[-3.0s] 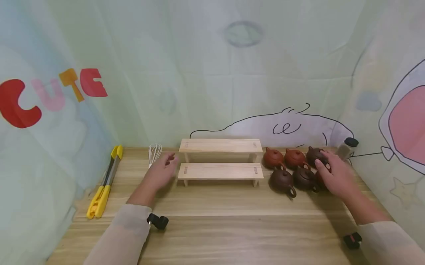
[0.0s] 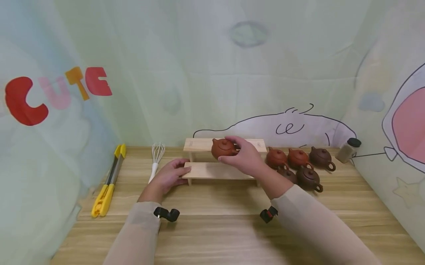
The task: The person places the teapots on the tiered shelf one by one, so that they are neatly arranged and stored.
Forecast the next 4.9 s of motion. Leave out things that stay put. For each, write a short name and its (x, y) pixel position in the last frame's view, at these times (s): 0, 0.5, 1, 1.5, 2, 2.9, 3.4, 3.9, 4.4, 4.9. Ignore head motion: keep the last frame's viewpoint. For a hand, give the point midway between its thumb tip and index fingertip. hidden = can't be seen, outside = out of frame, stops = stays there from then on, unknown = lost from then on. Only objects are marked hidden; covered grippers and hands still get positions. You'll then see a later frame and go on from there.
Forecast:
red clay teapot: (224, 149) (206, 138) stops
dark brown clay teapot: (308, 177) (308, 177) (308, 177) (308, 177) (308, 177) (308, 175) (311, 172) (291, 159) (256, 148) (233, 138)
right hand: (214, 147) (197, 137) (196, 136) (228, 146) (277, 159) (298, 175) (300, 169) (279, 157) (246, 147) (223, 137)

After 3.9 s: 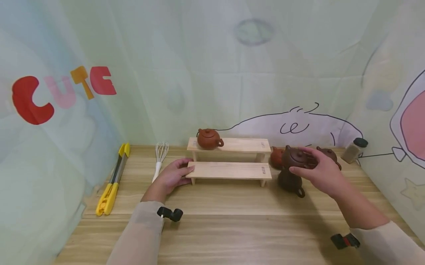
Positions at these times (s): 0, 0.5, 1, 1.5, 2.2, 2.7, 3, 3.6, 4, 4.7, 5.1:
dark brown clay teapot: (296, 159) (261, 148) (237, 137) (233, 138) stops
dark brown clay teapot: (290, 181) (290, 181) (290, 181) (290, 181) (290, 181) (290, 181) (290, 181) (290, 181) (289, 181) (283, 160) (269, 144)
right hand: (284, 157) (250, 147) (226, 137) (223, 137) (249, 149) (278, 160) (281, 166) (280, 177) (280, 177) (275, 157) (259, 141)

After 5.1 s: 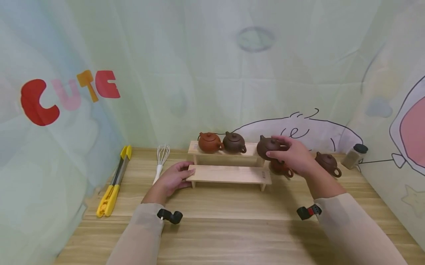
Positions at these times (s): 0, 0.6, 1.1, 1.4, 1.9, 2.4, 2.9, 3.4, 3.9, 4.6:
dark brown clay teapot: (269, 148) (258, 143) stops
dark brown clay teapot: (327, 163) (327, 163) (327, 163) (327, 163) (327, 163) (327, 163) (326, 163) (327, 163) (324, 162) (265, 175)
right hand: (260, 145) (248, 139) (258, 139) (280, 151) (315, 166) (325, 158) (317, 160) (319, 160) (313, 160) (256, 174)

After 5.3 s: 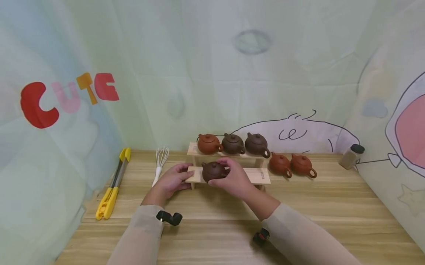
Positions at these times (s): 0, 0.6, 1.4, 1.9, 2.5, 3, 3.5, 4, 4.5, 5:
red clay teapot: (301, 165) (301, 165) (301, 165) (301, 165) (300, 164) (301, 164) (306, 163) (296, 172) (267, 177) (240, 170)
right hand: (205, 170) (201, 167) (262, 170) (294, 168) (295, 158) (290, 160) (294, 160) (286, 169) (258, 174) (231, 169)

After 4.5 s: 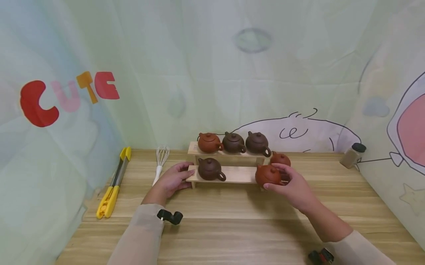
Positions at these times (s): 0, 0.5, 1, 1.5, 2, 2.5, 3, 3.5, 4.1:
red clay teapot: (268, 176) (241, 169) (235, 168) stops
red clay teapot: (280, 160) (280, 160) (280, 160) (280, 160) (280, 160) (280, 163) (280, 162) (284, 164) (273, 171)
right hand: (258, 173) (231, 168) (225, 167) (243, 168) (273, 167) (272, 161) (271, 159) (274, 161) (264, 169)

